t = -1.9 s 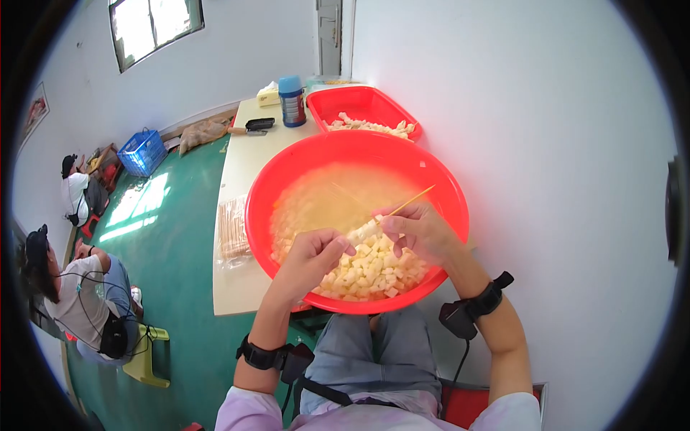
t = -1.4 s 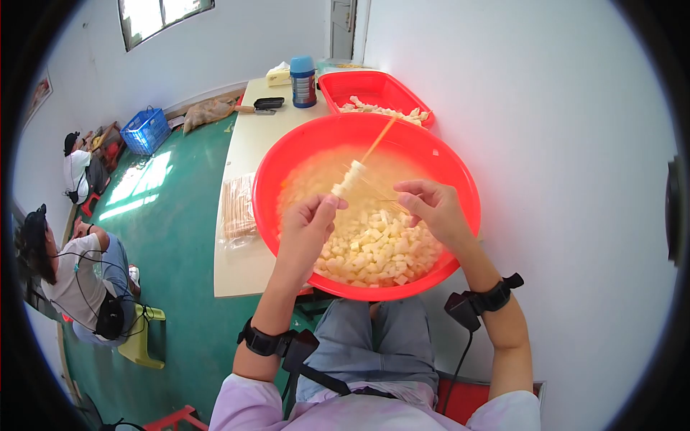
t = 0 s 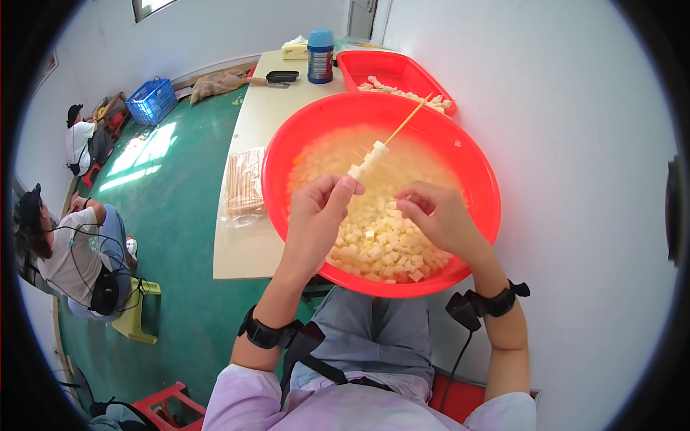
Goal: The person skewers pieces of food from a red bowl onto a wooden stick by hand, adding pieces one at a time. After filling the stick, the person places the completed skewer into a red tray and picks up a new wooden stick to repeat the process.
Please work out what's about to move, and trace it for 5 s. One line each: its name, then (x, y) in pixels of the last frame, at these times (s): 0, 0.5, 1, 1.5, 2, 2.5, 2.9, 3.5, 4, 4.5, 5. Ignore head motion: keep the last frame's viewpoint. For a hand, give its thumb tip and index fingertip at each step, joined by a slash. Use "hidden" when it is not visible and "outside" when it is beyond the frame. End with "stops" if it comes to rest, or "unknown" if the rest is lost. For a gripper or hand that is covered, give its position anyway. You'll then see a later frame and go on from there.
wooden skewer with food cubes: (383, 145) (393, 156) (410, 174) (420, 187) stops
pale food cube: (381, 148) (390, 156) (406, 175) (414, 188) stops
pale food cube: (400, 201) (432, 180) (460, 164) (477, 159) (483, 158) (483, 162) (480, 161) (482, 164) (482, 162) (480, 163) (473, 160)
left hand: (352, 180)/(360, 194) (359, 186)/(364, 200) (369, 198)/(372, 213) (376, 207)/(379, 219) (376, 206)/(380, 219) (375, 208)/(380, 220) (376, 206)/(380, 219) (375, 207)/(379, 219) (373, 207)/(377, 218) (373, 206)/(377, 225) (376, 206)/(379, 217)
right hand: (404, 206)/(401, 199) (431, 181)/(431, 175) (469, 164)/(456, 165) (491, 158)/(475, 160) (495, 158)/(480, 158) (496, 158)/(482, 160) (495, 159)/(480, 160) (496, 162)/(482, 161) (494, 165)/(482, 157) (490, 166)/(480, 160) (483, 165)/(473, 161)

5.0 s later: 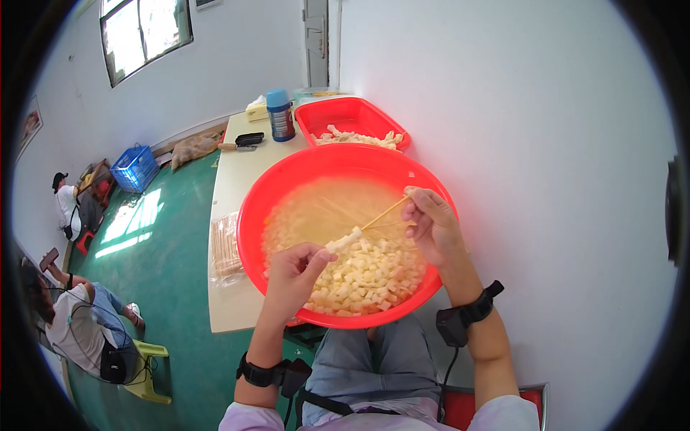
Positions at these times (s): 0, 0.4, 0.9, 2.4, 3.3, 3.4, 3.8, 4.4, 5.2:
wooden skewer with food cubes: (362, 230) (362, 230) (363, 231) (328, 194) (328, 197) (328, 197) (328, 197) (331, 199) (364, 225)
pale food cube: hidden hidden hidden hidden hidden hidden hidden (370, 216) (416, 188)
left hand: (327, 252)/(333, 261) (324, 253)/(334, 267) (325, 250)/(333, 269) (298, 231)/(312, 242) (298, 232)/(311, 245) unknown
right hand: (420, 194)/(410, 192) (418, 193)/(408, 192) (414, 199)/(405, 198) (393, 242)/(399, 238) (389, 258)/(383, 253) (390, 258)/(385, 252) (353, 268)/(349, 258) (372, 222)/(363, 214) (426, 187)/(410, 181)

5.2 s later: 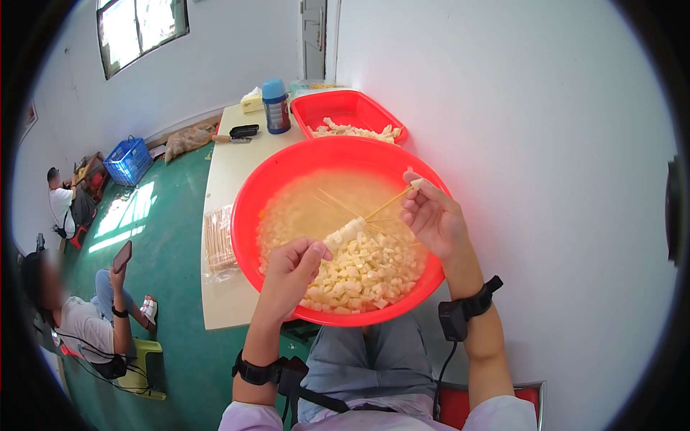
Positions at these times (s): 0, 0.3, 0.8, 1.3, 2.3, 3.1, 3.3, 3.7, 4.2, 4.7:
wooden skewer with food cubes: (363, 221) (365, 221) (366, 222) (362, 223) (366, 224) (367, 228) (367, 229) (376, 228) (349, 204) (353, 205)
pale food cube: (416, 184) (417, 184) (417, 188) (409, 195) (416, 192) (408, 194) (408, 195) (381, 222) (350, 203) (355, 202)
left hand: (320, 245)/(328, 262) (321, 245)/(328, 263) (325, 250)/(332, 261) (319, 244)/(326, 260) (324, 248)/(331, 260) (330, 255)/(335, 264) (334, 257)/(335, 265) (344, 261)/(342, 266) (323, 248)/(328, 253) (325, 246)/(330, 253)
right hand: (426, 183)/(410, 177) (428, 184)/(412, 177) (426, 186)/(413, 183) (416, 194)/(404, 187) (426, 188)/(419, 190) (415, 191)/(411, 197) (409, 196)/(407, 202) (384, 222)/(381, 223) (628, 222)/(611, 163) (586, 427)/(583, 421)

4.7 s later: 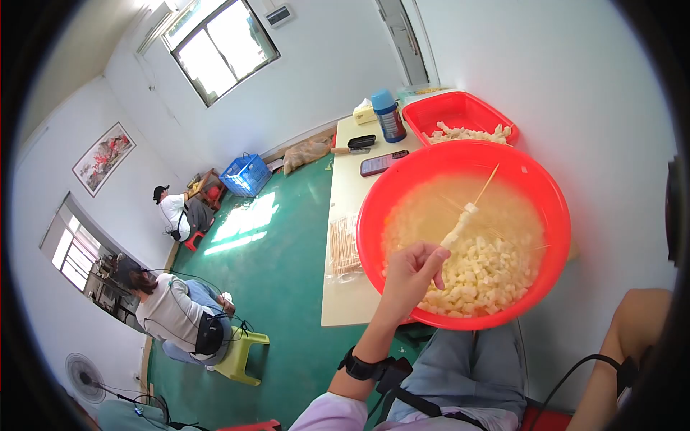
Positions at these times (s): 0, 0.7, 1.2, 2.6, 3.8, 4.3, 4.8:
wooden skewer with food cubes: (469, 210) (465, 208) (463, 206) (444, 200) (458, 206) (474, 218) (488, 235)
pale food cube: (471, 208) (466, 207) (464, 205) (444, 199) (459, 205) (475, 217) (489, 235)
left hand: (443, 251)/(447, 258) (441, 248)/(446, 254) (436, 248)/(442, 253) (423, 245)/(431, 252) (432, 249)/(436, 255) (440, 257)/(443, 263) (444, 263)/(448, 269)

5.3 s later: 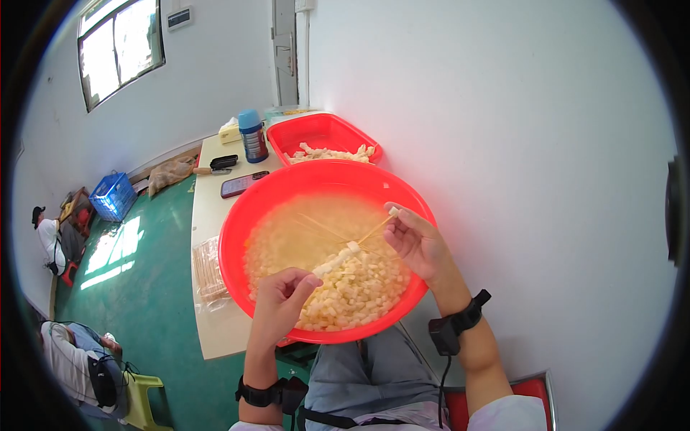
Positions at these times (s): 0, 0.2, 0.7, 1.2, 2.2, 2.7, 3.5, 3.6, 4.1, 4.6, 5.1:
wooden skewer with food cubes: (353, 248) (352, 248) (352, 248) (352, 250) (353, 249) (345, 254) (341, 257) (347, 260) (350, 254) (322, 230) (317, 220)
pale food cube: (395, 212) (397, 212) (396, 212) (396, 215) (397, 217) (399, 216) (395, 216) (395, 216) (368, 242) (327, 222) (320, 214)
left hand: (313, 278)/(318, 285) (313, 279)/(317, 285) (314, 279)/(317, 285) (315, 281)/(317, 285) (314, 280)/(313, 283) (313, 282)/(317, 287) (314, 286)/(313, 290) (318, 288)/(320, 292) (315, 280)/(319, 286) (299, 268)/(307, 271) (293, 264)/(304, 268)
right hand: (405, 211)/(392, 206) (406, 212)/(394, 207) (404, 212)/(394, 207) (405, 212)/(396, 206) (404, 214)/(395, 208) (404, 215)/(394, 208) (399, 215)/(389, 210) (397, 217)/(387, 213) (373, 243)/(361, 236) (339, 304)/(361, 284) (324, 270)/(322, 261)

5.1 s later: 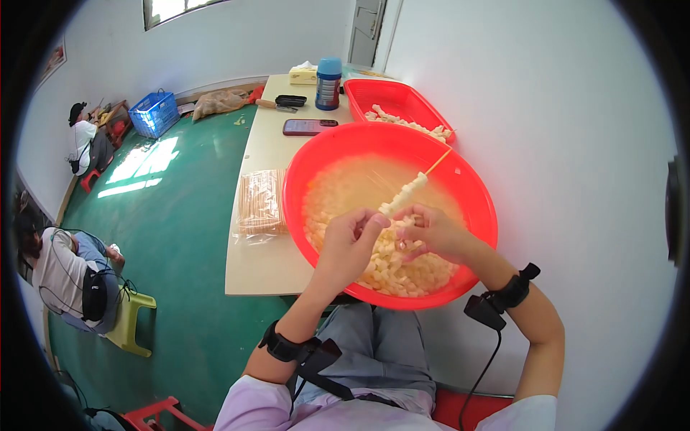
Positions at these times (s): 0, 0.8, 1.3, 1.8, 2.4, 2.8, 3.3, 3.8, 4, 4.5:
wooden skewer with food cubes: (416, 182) (416, 183) (418, 183) (422, 187) (426, 192) (433, 202) (436, 211) stops
pale food cube: (422, 177) (421, 177) (423, 178) (426, 183) (430, 188) (438, 199) (442, 208) stops
pale food cube: hidden hidden hidden hidden (447, 198) (472, 190) (476, 189) (480, 193) stops
right hand: (400, 233)/(395, 223) (443, 235)/(430, 226) (445, 237)/(438, 235) (432, 242)/(432, 236) (456, 202)/(443, 196) (481, 193)/(471, 191) (484, 192)/(474, 187) (487, 194)/(477, 189) (488, 196)/(479, 191) (484, 201)/(476, 194)

